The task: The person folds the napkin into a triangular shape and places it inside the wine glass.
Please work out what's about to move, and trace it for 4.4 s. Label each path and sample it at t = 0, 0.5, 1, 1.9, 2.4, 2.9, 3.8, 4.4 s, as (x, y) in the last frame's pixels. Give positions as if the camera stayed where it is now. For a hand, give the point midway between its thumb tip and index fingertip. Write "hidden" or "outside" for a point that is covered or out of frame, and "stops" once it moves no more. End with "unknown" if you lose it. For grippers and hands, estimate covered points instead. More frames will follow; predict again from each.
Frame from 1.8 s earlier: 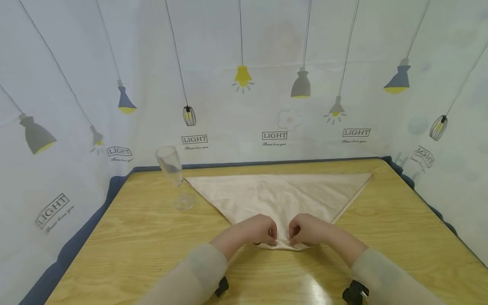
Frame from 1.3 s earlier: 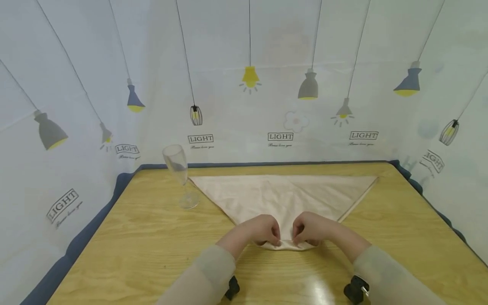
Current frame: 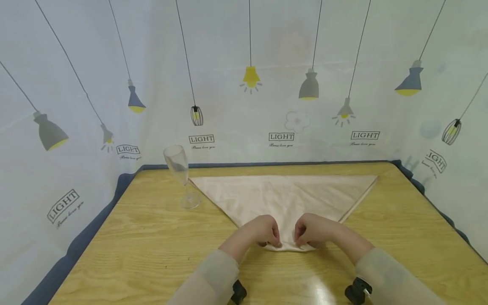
left hand: (278, 240) (278, 241) (278, 240) (272, 242) (273, 242) (277, 237) (270, 232) (265, 232)
right hand: (295, 238) (295, 237) (298, 239) (305, 241) (302, 242) (299, 236) (300, 231) (302, 236)

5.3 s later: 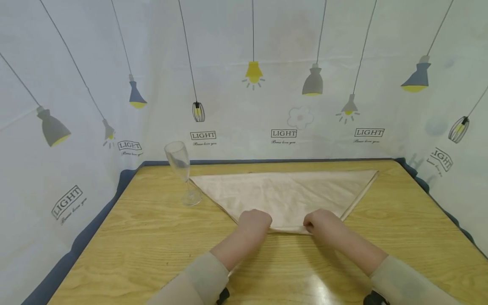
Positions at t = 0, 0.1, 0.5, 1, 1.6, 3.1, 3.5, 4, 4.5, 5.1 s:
left hand: (263, 228) (264, 227) (265, 225) (263, 221) (263, 228) (259, 215) (254, 214) (254, 219) (250, 216) (254, 209)
right hand: (303, 225) (302, 224) (302, 223) (302, 219) (307, 226) (304, 214) (309, 216) (311, 220) (312, 218) (312, 212)

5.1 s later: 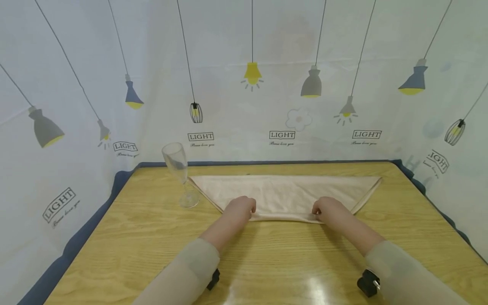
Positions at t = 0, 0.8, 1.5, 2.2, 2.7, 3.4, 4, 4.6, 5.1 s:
left hand: (253, 211) (248, 211) (247, 210) (243, 204) stops
right hand: (311, 213) (317, 215) (318, 211) (314, 209) (316, 209) (319, 209) stops

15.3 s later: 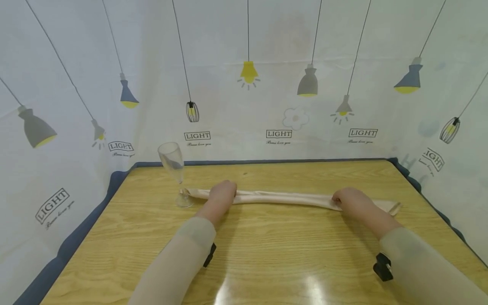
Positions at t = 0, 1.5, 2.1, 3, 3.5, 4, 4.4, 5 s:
right hand: (330, 201) (330, 204) (331, 199) (329, 198) (325, 195) (317, 191) (316, 194) (304, 195)

